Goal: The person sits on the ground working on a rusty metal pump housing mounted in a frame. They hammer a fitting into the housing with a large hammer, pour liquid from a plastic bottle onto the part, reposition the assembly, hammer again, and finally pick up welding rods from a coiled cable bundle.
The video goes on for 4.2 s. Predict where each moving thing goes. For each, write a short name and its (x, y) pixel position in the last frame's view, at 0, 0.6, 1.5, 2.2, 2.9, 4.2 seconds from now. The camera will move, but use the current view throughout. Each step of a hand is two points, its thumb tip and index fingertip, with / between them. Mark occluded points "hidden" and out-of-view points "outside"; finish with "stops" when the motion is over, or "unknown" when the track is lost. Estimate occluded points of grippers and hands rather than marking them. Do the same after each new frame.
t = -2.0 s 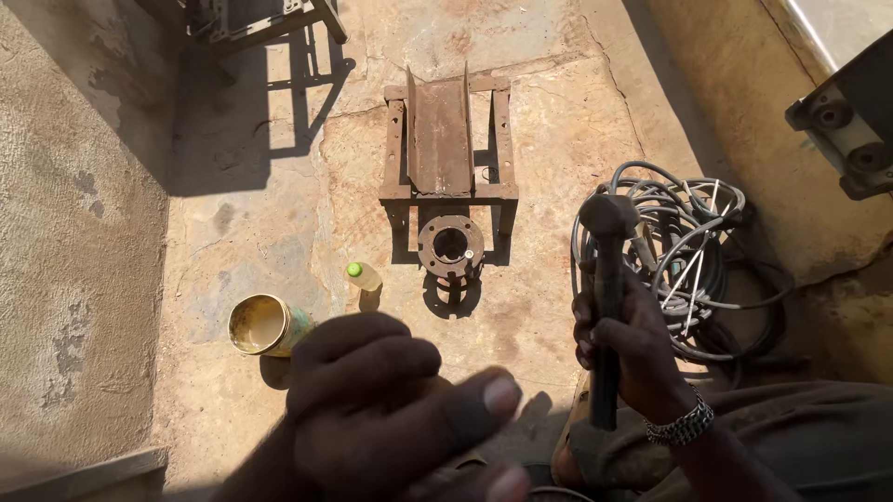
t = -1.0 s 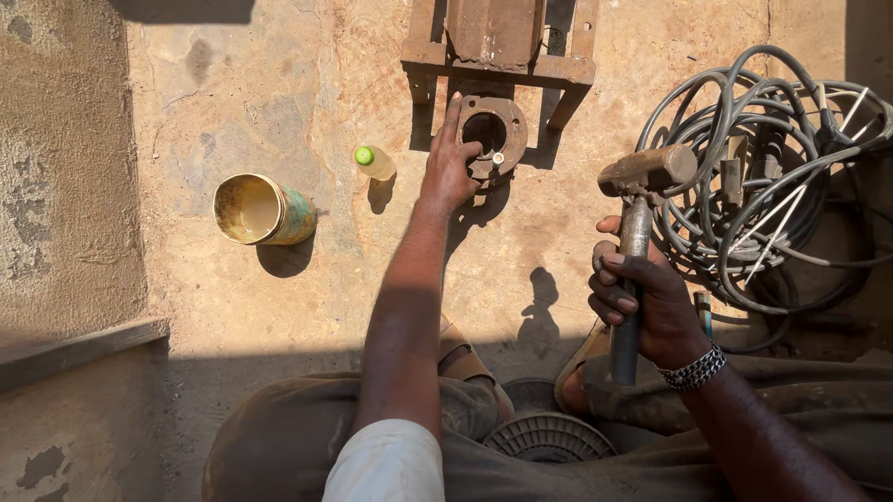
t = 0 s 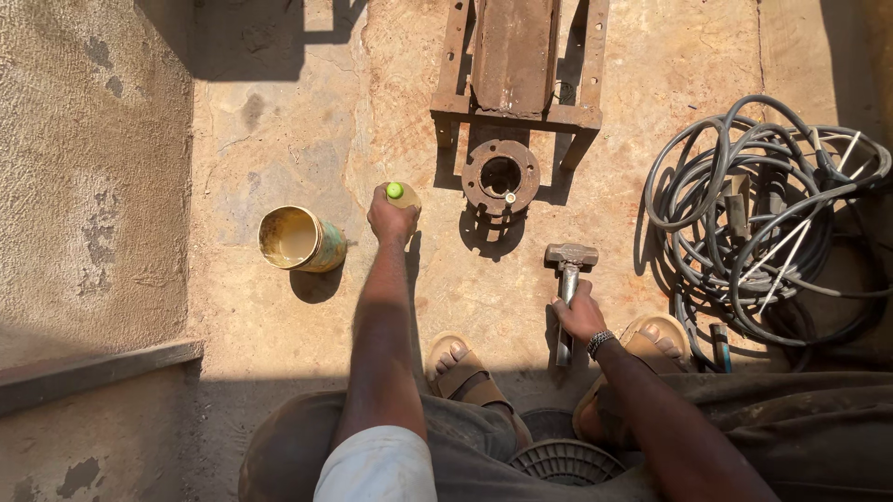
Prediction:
small plastic bottle with green cap: (400, 199) (419, 200) (457, 256) (463, 254) (458, 280) (468, 270)
left hand: (417, 208)/(388, 182) (426, 220)/(420, 183) (460, 276)/(455, 250) (465, 275)/(454, 249) (471, 285)/(451, 258) (484, 276)/(462, 245)
right hand: (549, 294)/(573, 283) (528, 192)/(495, 178) (498, 189)/(501, 180) (501, 177)/(501, 165) stops

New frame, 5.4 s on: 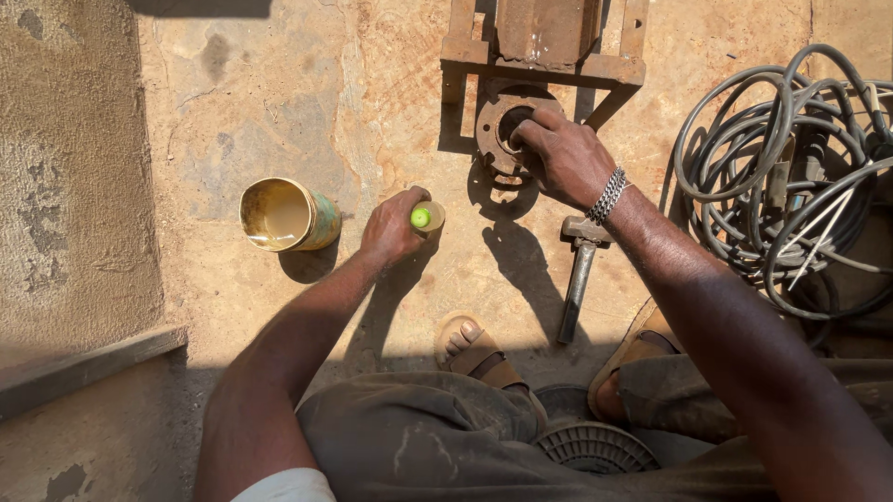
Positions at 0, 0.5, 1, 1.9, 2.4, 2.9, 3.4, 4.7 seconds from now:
short-handled sledge hammer: (579, 268) (579, 268) (584, 269) (588, 166) (590, 172) (584, 189) (564, 191) (592, 183)
left hand: (434, 234)/(425, 201) (466, 180)/(466, 132) (520, 168)/(524, 148) (518, 162)/(523, 151) (520, 167)/(524, 155) (519, 167)/(526, 154) (515, 165)/(526, 151) (520, 171)/(526, 158)
right hand: (523, 157)/(522, 137) (517, 156)/(520, 135) (568, 272)/(603, 273) (565, 184)/(573, 158) (566, 186)/(573, 163) (559, 190)/(568, 185) (544, 188)/(559, 182) (574, 191)/(571, 175)

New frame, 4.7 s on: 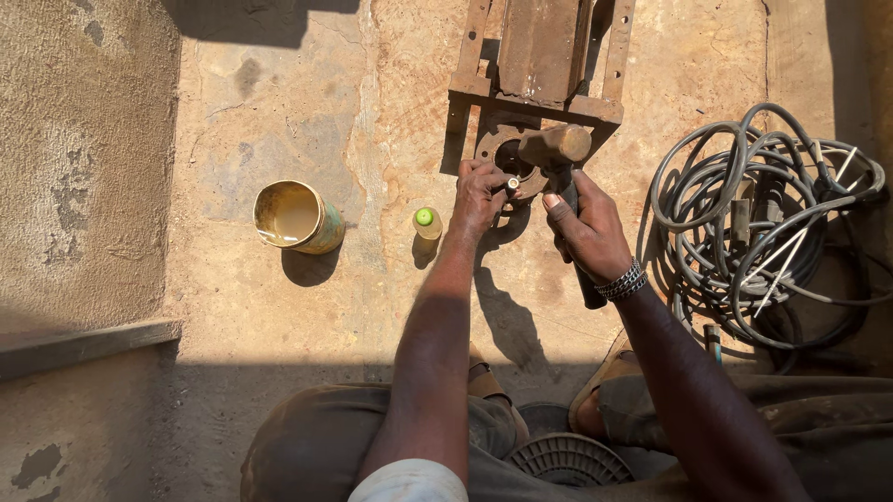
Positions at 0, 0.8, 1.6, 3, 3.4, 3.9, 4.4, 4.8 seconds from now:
short-handled sledge hammer: (567, 198) (577, 273) (578, 283) (578, 283) (578, 283) (578, 283) (578, 283) (573, 278)
rusty flanged pump housing: (512, 166) (515, 166) (516, 169) (511, 84) (551, 115) (552, 110) (562, 122) (549, 127)
left hand: (508, 193)/(514, 182) (521, 193)/(516, 180) (517, 198)/(519, 185) (540, 74)/(531, 70) (583, 120)/(575, 95) (563, 109)/(570, 83) (580, 112)/(583, 85) (594, 127)/(596, 93)
right hand: (549, 198)/(548, 188) (562, 272)/(581, 256) (523, 208)/(516, 175) (529, 200)/(512, 216) (585, 133)/(604, 87) (553, 145)/(575, 115) (611, 153)/(616, 143) (563, 280)/(570, 260)

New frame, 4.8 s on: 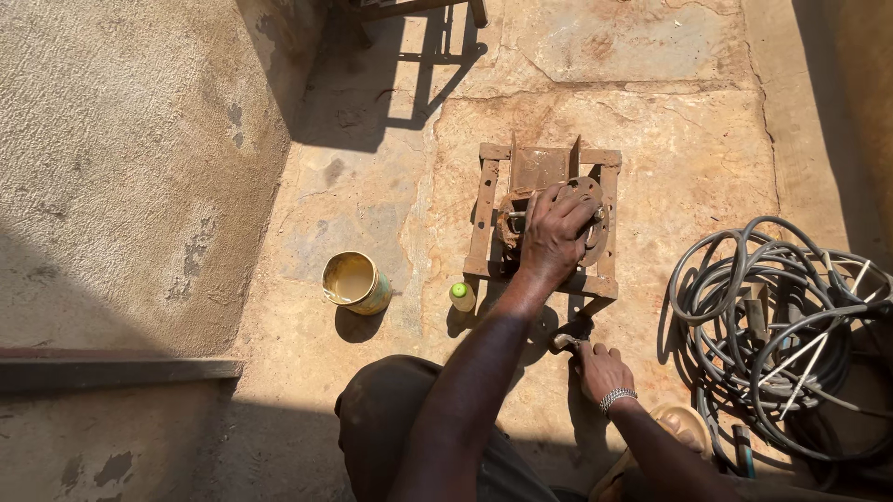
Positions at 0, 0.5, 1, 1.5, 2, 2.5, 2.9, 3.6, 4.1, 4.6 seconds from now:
short-handled sledge hammer: (589, 363) (597, 354) (687, 244) (677, 236) (689, 265) (672, 233) (689, 233) (725, 205) (677, 241) (731, 224)
left hand: (596, 229)/(596, 203) (576, 210)/(584, 186) (570, 211)/(584, 191) (579, 217)/(592, 199) (560, 213)/(579, 191) (564, 212)/(579, 188) stops
right hand: (578, 363)/(584, 345) (584, 365)/(595, 339) (679, 236)/(677, 227) (673, 227)/(662, 230) (684, 241)/(678, 250) (649, 228)/(647, 212) (687, 215)/(676, 208) (713, 197)/(689, 180) (661, 221)/(647, 221) (723, 192)/(679, 207)

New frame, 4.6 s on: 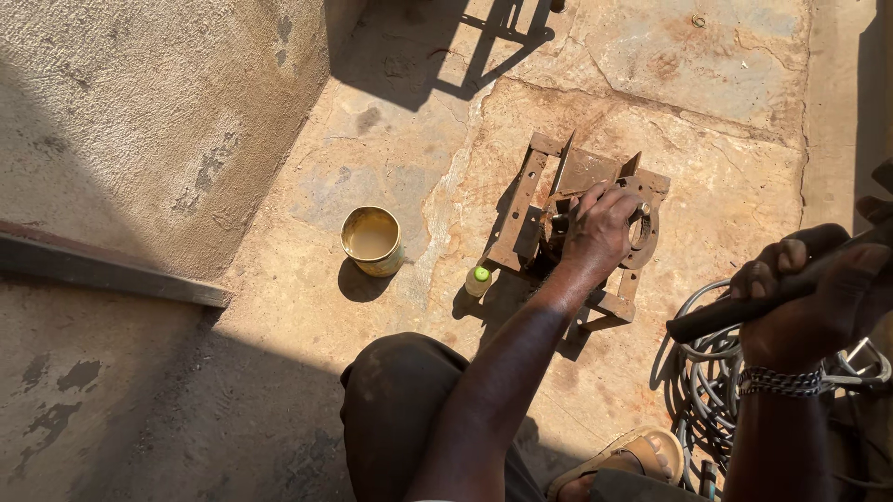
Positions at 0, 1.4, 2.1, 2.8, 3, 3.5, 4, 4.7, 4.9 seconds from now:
short-handled sledge hammer: (816, 276) (738, 295) (723, 292) (714, 292) (724, 291) (820, 317) (744, 283) (762, 278) (803, 316)
left hand: (616, 217)/(637, 198) (620, 212)/(632, 192) (624, 207)/(645, 188) (626, 201)/(646, 188) (629, 201)/(645, 187) (623, 208)/(638, 195) stops
right hand: (836, 243)/(774, 247) (747, 268)/(717, 276) (724, 267)/(699, 270) (717, 270)/(686, 272) (730, 267)/(701, 269) (859, 248)/(822, 239) (748, 262)/(722, 261) (777, 264)/(744, 265) (861, 253)/(819, 256)

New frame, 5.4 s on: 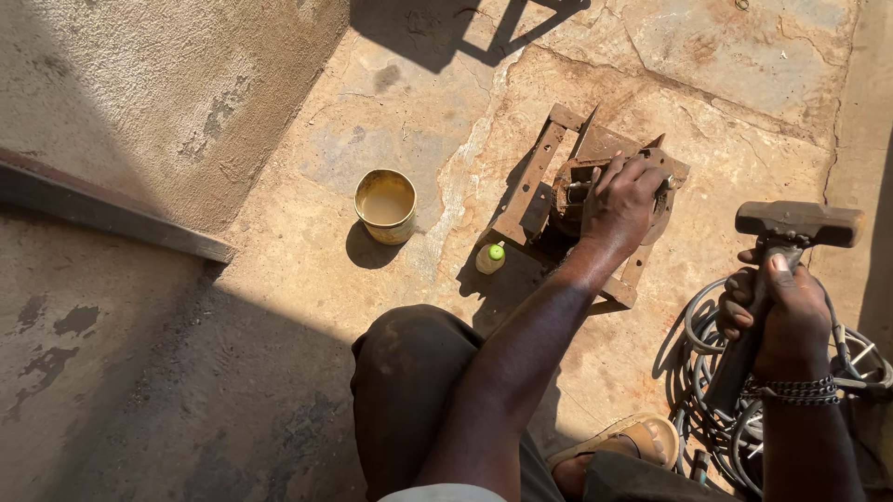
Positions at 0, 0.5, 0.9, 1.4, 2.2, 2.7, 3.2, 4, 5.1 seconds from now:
short-handled sledge hammer: (770, 282) (732, 288) (819, 267) (744, 266) (747, 280) (734, 249) (730, 279) (706, 241) (816, 336)
rusty flanged pump housing: (615, 199) (615, 198) (615, 198) (610, 193) (612, 197) (610, 190) (606, 190) (608, 187) (599, 184)
left hand: (648, 188)/(665, 168) (649, 185)/(665, 170) (640, 187)/(660, 173) (633, 183)/(648, 167) (634, 178)/(654, 161) (632, 178)/(650, 160) (631, 174)/(649, 159) (639, 182)/(649, 160) (635, 171)/(647, 150)
right hand: (781, 259)/(748, 260) (738, 263)/(708, 266) (843, 261)/(803, 280) (732, 240)/(710, 247) (766, 262)/(733, 263) (729, 225)/(713, 231) (730, 258)/(707, 257) (747, 228)/(727, 234) (880, 246)/(836, 261)

